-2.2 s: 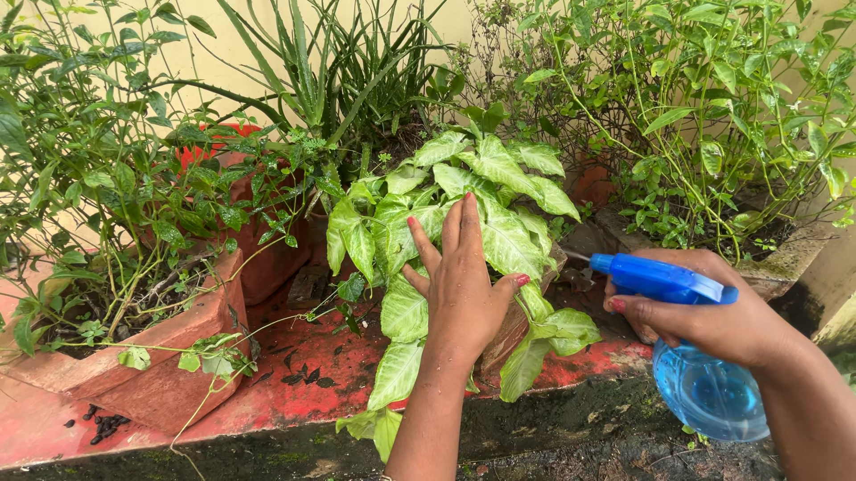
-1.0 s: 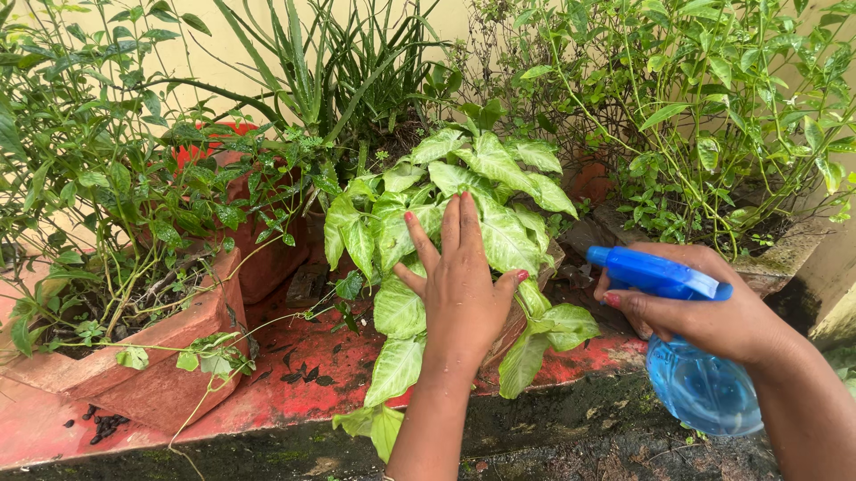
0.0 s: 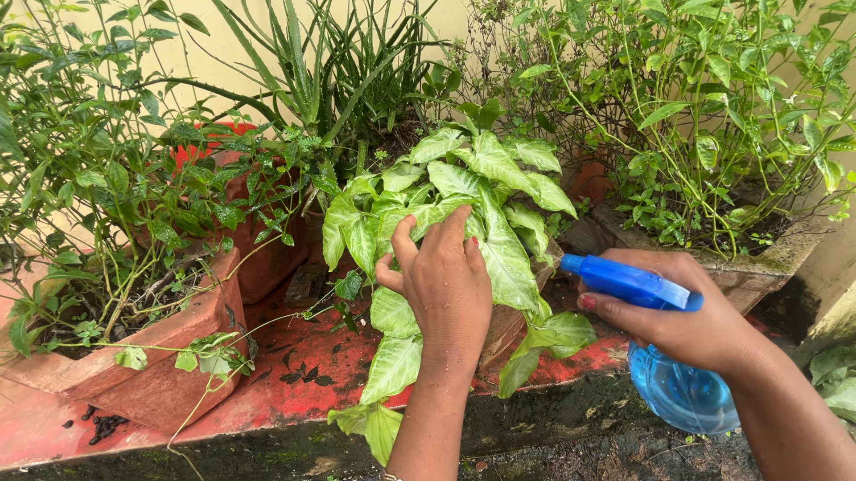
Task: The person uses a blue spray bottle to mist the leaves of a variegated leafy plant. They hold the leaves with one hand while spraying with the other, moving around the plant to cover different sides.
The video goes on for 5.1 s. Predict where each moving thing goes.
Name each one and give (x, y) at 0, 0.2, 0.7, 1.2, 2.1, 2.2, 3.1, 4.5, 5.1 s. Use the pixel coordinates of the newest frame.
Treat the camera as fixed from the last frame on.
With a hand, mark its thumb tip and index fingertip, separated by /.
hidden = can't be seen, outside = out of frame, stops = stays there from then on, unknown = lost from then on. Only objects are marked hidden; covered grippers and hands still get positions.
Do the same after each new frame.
blue spray bottle: (670, 346) (672, 337) (669, 328) (654, 335) (662, 349) (666, 349) (668, 343) (654, 345) (644, 348)
left hand: (471, 245)/(465, 208) (472, 228)/(459, 203) (417, 227)/(386, 224) (437, 246)/(411, 214) (420, 248)/(405, 212) (420, 247)/(405, 210) (432, 248)/(405, 219) (417, 262)/(405, 212) (418, 261)/(418, 210)
right hand: (586, 308)/(590, 294) (604, 297)/(596, 276) (603, 296)/(589, 274) (573, 301)/(573, 284) (576, 322)/(575, 305) (583, 322)/(576, 305) (583, 308)/(581, 292) (565, 307)/(565, 287) (553, 317)/(558, 294)

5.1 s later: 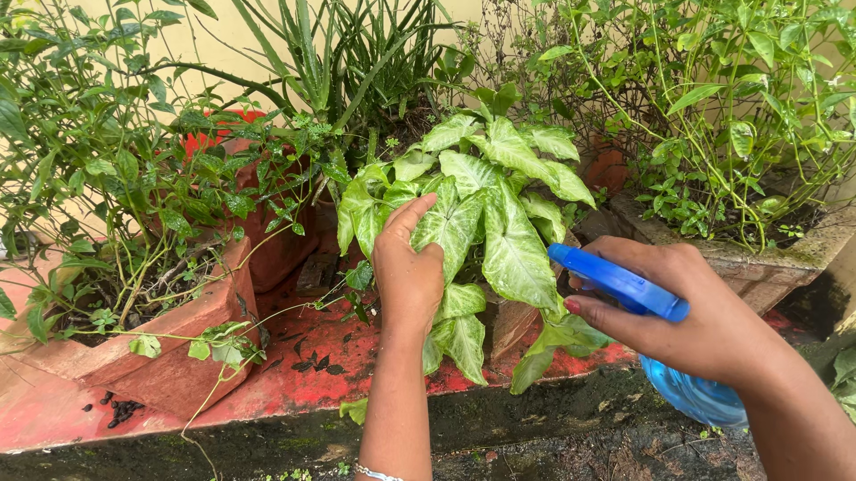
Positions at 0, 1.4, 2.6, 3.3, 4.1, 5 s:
blue spray bottle: (673, 343) (681, 347) (687, 366) (692, 369) (682, 375) (690, 374)
right hand: (575, 309)/(580, 286) (575, 311)/(579, 288) (560, 327)/(567, 292) (561, 326)/(571, 299) (565, 329)/(566, 294) (571, 323)/(575, 293)

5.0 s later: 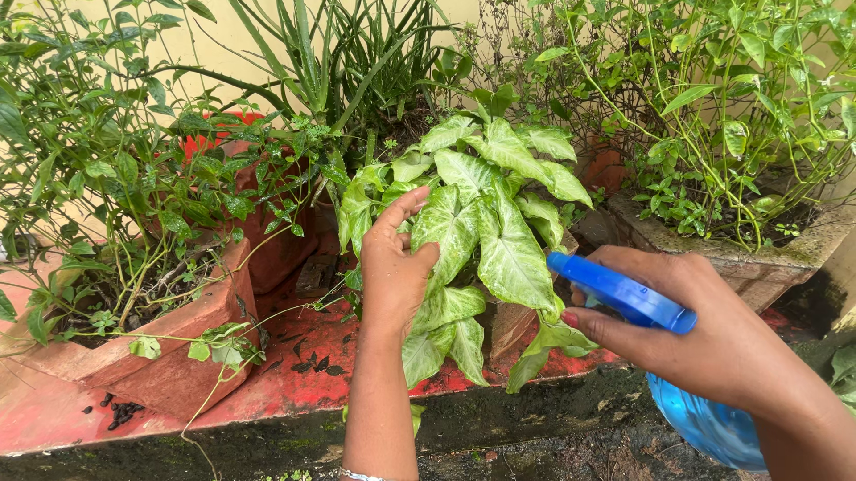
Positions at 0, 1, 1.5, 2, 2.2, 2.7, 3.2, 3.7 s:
blue spray bottle: (685, 370) (683, 333) (535, 265) (377, 209) (378, 221) (445, 280) (457, 289) (456, 306)
left hand: (437, 253)/(427, 189) (552, 268)/(531, 198) (574, 235)/(511, 130) (337, 110)/(311, 43) (351, 143)/(327, 81) (481, 196)/(480, 194) (494, 196)/(495, 210) (500, 215)/(495, 233)
right hand: (567, 321)/(571, 291) (658, 221)/(640, 212) (526, 207)/(521, 138) (581, 191)/(584, 167) (565, 185)/(565, 155) (539, 205)/(538, 183) (546, 203)/(549, 167) (556, 201)/(559, 164)

